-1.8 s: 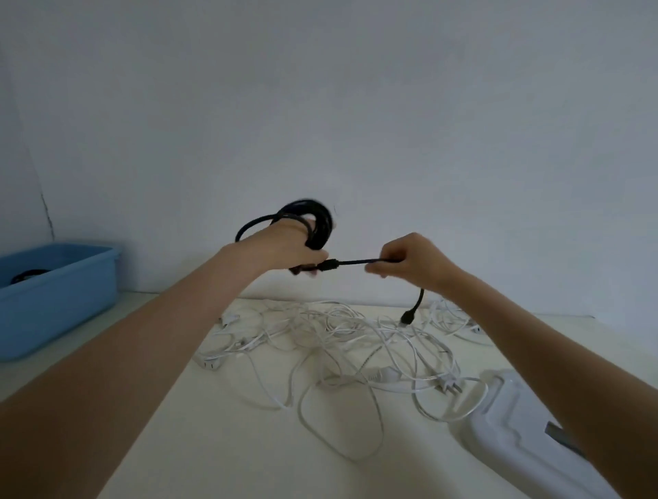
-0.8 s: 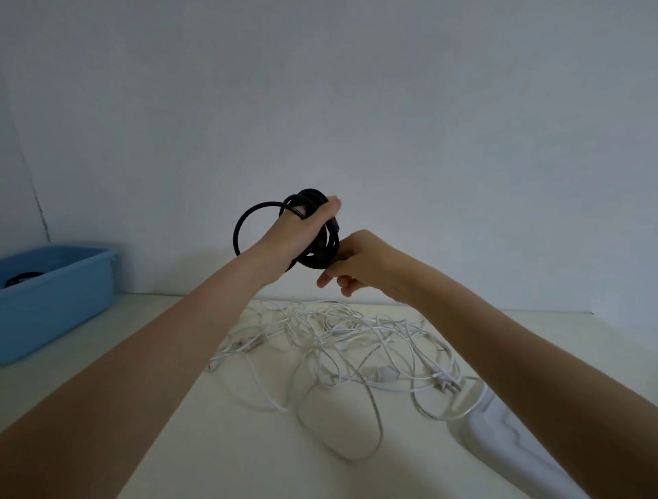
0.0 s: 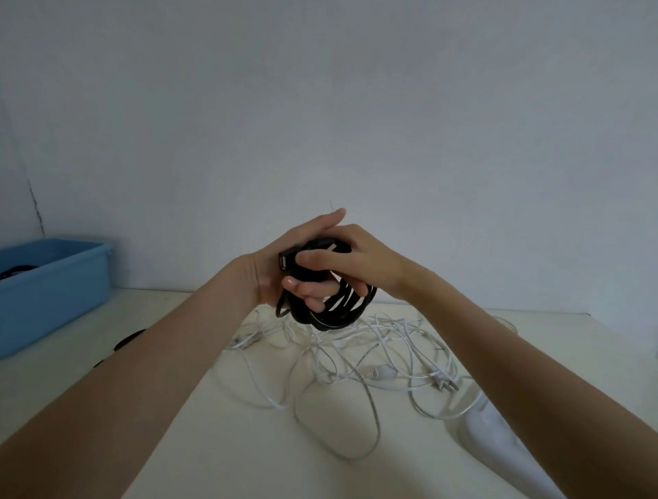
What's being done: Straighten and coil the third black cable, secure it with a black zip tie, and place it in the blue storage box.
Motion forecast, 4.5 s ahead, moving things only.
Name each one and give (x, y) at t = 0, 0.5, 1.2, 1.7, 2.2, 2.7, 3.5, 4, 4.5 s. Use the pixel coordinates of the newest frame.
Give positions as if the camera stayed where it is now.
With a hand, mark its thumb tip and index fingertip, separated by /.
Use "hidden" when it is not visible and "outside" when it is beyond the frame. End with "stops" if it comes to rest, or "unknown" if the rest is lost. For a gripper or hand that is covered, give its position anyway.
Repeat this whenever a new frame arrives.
black USB cable: (329, 288) (321, 287) (282, 287) (286, 277) (306, 269) (297, 266) (287, 283) (175, 307) (73, 328)
left hand: (354, 215)/(361, 303) (318, 238)/(326, 265) (279, 247)/(284, 254) (278, 232)/(291, 239) (286, 236)/(300, 239) (279, 217)/(296, 233) (292, 255)/(287, 234) (176, 257)/(181, 266) (81, 279)/(79, 284)
right hand: (294, 253)/(298, 264) (305, 244)/(307, 255) (250, 262)/(271, 256) (257, 242)/(260, 231) (309, 219)/(308, 226) (318, 204)/(324, 220) (299, 227)/(306, 237) (174, 259)/(181, 277) (127, 379)/(117, 370)

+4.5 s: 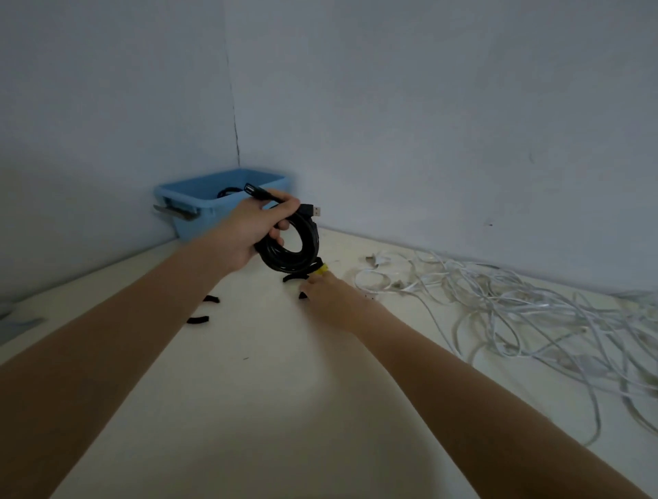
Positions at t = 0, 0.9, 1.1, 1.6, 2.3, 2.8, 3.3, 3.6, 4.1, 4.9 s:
black USB cable: (289, 241) (359, 256) (372, 259) (398, 266) (399, 259) (421, 255) (420, 256) (421, 251) (426, 248) (427, 243)
black cable tie: (299, 282) (395, 209) (404, 212) (414, 225) (427, 200) (440, 205) (431, 204) (437, 198) (450, 186) (470, 193)
left hand: (298, 200)/(297, 204) (368, 214)/(371, 224) (379, 212)/(384, 223) (397, 212)/(404, 229) (371, 186)/(391, 206) (422, 224)/(434, 210) (419, 227)/(420, 232) (425, 236)/(429, 238) (433, 218)/(437, 228) (435, 225)/(429, 213)
right hand: (310, 294)/(300, 286) (385, 222)/(387, 217) (389, 226)/(400, 224) (405, 212)/(410, 214) (411, 197)/(414, 196) (427, 189)/(429, 192) (421, 193)/(427, 197) (425, 188)/(430, 189) (429, 183)/(438, 191) (445, 194)/(459, 206)

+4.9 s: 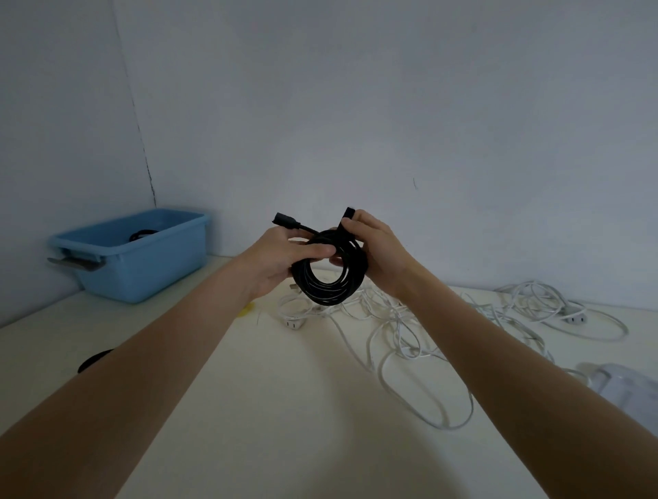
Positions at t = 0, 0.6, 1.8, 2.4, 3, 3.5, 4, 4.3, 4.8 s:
black USB cable: (329, 268) (329, 268) (335, 279) (344, 268) (340, 254) (329, 251) (256, 210) (173, 189) (144, 229)
black cable tie: (344, 224) (341, 228) (348, 245) (357, 244) (343, 222) (337, 221) (246, 180) (158, 167) hidden
left hand: (333, 251)/(329, 241) (339, 253)/(332, 233) (344, 264)/(341, 247) (353, 253)/(357, 234) (346, 233)/(343, 230) (334, 228)/(336, 221) (246, 191)/(250, 189) (146, 171)/(133, 161) (122, 225)/(123, 227)
right hand: (339, 223)/(349, 233) (341, 228)/(346, 236) (346, 245)/(347, 244) (352, 246)/(360, 249) (339, 214)/(330, 234) (345, 202)/(327, 222) (256, 208)/(257, 187) (179, 189)/(185, 175) (164, 209)/(168, 215)

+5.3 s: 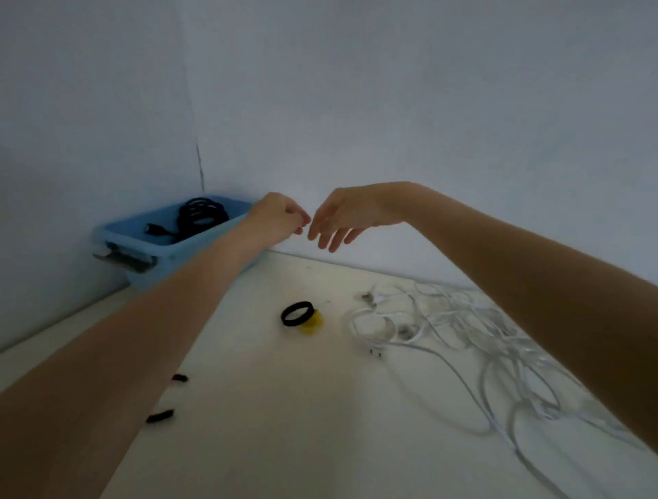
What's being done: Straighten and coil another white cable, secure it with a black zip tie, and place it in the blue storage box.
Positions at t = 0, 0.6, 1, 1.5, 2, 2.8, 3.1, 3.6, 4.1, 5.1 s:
white extension cable: (524, 376) outside outside outside outside outside outside outside outside outside
left hand: (298, 217)/(310, 222) (547, 433)/(520, 393) outside (640, 173)/(638, 223) outside/(657, 290) outside/(657, 241) (513, 172)/(498, 184) outside (567, 218)/(527, 233) (534, 186)/(538, 176)
right hand: (321, 233)/(310, 242) outside/(627, 395) outside outside outside outside outside outside outside outside

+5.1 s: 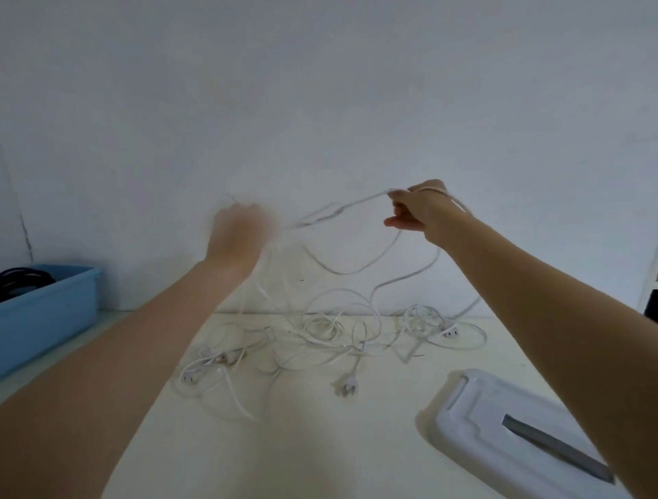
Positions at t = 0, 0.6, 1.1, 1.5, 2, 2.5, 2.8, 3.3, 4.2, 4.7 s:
white extension cable: (350, 221) (334, 256) (350, 210) (416, 202) (362, 282) (376, 219) (336, 185) (289, 281) (365, 191) (348, 263)
left hand: (255, 231)/(265, 224) (302, 258)/(300, 269) (274, 211)/(270, 231) (295, 211)/(282, 233) (318, 259)/(314, 255) (292, 232)/(296, 238) (162, 213)/(159, 217) (262, 193)/(272, 202) (226, 251)/(235, 261) (354, 194)/(370, 223)
right hand: (386, 192)/(394, 203) (353, 230)/(356, 258) (384, 135)/(373, 151) (434, 133)/(418, 148) (355, 254)/(352, 274) (395, 204)/(406, 222) (483, 188)/(464, 190) (330, 263)/(353, 301) (429, 165)/(424, 164) (355, 183)/(349, 199)

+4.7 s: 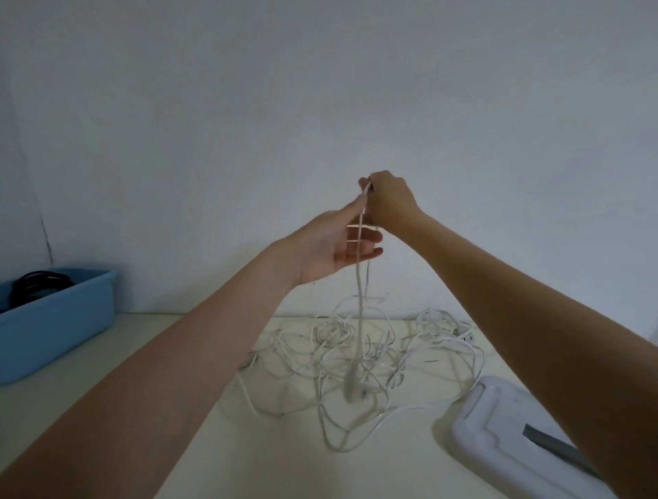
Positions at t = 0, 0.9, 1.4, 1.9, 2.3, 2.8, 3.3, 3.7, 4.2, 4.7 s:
white extension cable: (362, 268) (323, 288) (343, 241) (333, 260) (292, 241) (305, 256) (357, 252) (296, 236) (321, 270) (363, 225)
left hand: (368, 198)/(385, 228) (331, 243)/(333, 224) (330, 262)/(351, 274) (352, 220)/(386, 227) (278, 175)/(282, 177) (299, 256)/(305, 271) (375, 204)/(423, 207) (276, 180)/(280, 175) (336, 248)/(346, 250) (348, 182)/(366, 171)
right hand: (369, 186)/(362, 202) (325, 301)/(330, 306) (372, 198)/(374, 202) (369, 221)/(384, 234) (328, 280)/(354, 292) (364, 201)/(398, 218) (378, 255)/(385, 267) (344, 309)/(360, 307) (373, 204)/(395, 221) (362, 249)/(370, 260)

